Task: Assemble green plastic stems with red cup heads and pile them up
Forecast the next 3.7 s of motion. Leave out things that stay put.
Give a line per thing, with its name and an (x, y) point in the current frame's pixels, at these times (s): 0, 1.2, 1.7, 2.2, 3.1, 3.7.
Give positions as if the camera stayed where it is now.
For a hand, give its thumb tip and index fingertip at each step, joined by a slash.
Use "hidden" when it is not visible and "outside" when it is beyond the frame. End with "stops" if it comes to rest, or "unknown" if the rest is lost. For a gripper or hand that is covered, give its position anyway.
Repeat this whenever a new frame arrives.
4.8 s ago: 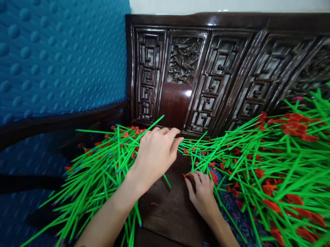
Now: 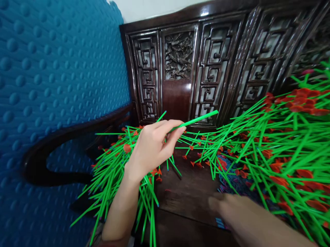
green stem with red cup head: (173, 130) (164, 130) (171, 130) (170, 131) (189, 124) (187, 151)
left hand: (184, 131)/(185, 126) (177, 129)/(182, 125) (182, 132)/(188, 128) (182, 136)/(189, 134) (191, 129)/(191, 117) (195, 144)/(200, 130)
right hand: (222, 216)/(213, 213) (227, 130)/(225, 122) (228, 130)/(223, 126) (217, 146)/(212, 148) (191, 159)/(196, 160) (179, 165)/(183, 163)

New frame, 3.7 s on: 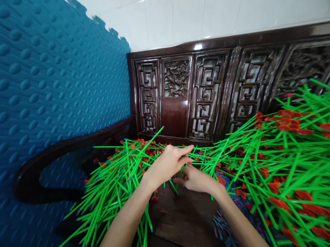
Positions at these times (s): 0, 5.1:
left hand: (190, 160)/(195, 146) (180, 177)/(180, 167)

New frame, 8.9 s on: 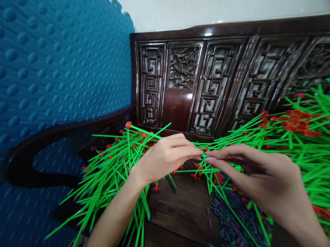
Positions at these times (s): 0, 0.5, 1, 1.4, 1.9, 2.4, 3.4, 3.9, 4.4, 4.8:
green stem with red cup head: (165, 141) (168, 145) (169, 145) (168, 145) (165, 147) (165, 142) (177, 146) (186, 157) (189, 170) (187, 173)
left hand: (198, 156)/(204, 155) (199, 159)/(205, 158) (199, 157)/(207, 156) (198, 156)/(205, 155) (199, 154)/(204, 151) (197, 153)/(205, 152) (178, 127)/(178, 127) (182, 129)/(185, 118) (187, 141)/(198, 137) (199, 156)/(201, 151)
right hand: (211, 160)/(214, 160) (213, 162)/(214, 162) (213, 159)/(213, 161) (213, 160)/(210, 155) (211, 163)/(204, 153) (214, 156)/(206, 156) (205, 173)/(202, 172) (181, 192)/(186, 195) (182, 195)/(181, 195) (182, 194)/(181, 193)

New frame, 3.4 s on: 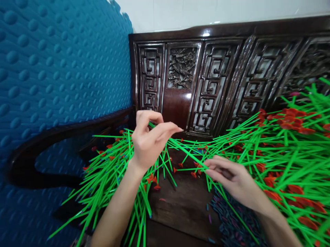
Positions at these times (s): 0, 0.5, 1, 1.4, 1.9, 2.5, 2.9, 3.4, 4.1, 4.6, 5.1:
green stem with red cup head: (178, 145) (187, 156) (189, 169) (188, 171) (189, 171) (190, 171) (207, 164) (143, 119) hidden hidden hidden
left hand: (179, 127)/(178, 127) (183, 128)/(186, 118) (188, 140)/(198, 136) (200, 154)/(201, 150) (192, 155)/(200, 156) (196, 158)/(205, 157) (207, 177)/(227, 152) (141, 127)/(145, 123) (182, 142)/(181, 135) (191, 152)/(190, 147) (194, 160)/(193, 156)
right hand: (205, 171)/(202, 170) (182, 191)/(187, 193) (183, 194)/(182, 194) (183, 193)/(182, 192) (181, 188)/(187, 194) (181, 188)/(183, 189) (188, 186)/(190, 193) (188, 177)/(190, 164) (195, 171)/(197, 162) (198, 169)/(199, 163) (198, 172)/(192, 163)

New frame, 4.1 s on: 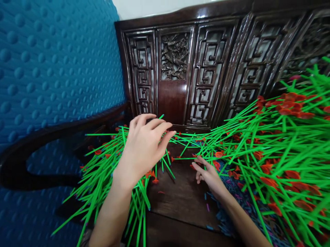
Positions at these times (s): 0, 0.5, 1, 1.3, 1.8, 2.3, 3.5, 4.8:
green stem with red cup head: (186, 159) (187, 159) (183, 166) (182, 179) (177, 163) (172, 147) (172, 151) (169, 149)
left hand: (174, 134)/(173, 127) (184, 144)/(183, 140) (188, 152)/(187, 148) (196, 162)/(200, 143) (199, 167)/(212, 166) (194, 150)/(205, 142) (193, 162)/(195, 163) (190, 160)/(187, 163)
right hand: (192, 162)/(194, 154) (195, 161)/(196, 154) (194, 163)/(188, 155) (199, 178)/(190, 164) (202, 183)/(190, 174) (206, 197)/(208, 193) (208, 172)/(211, 169) (204, 168)/(202, 163)

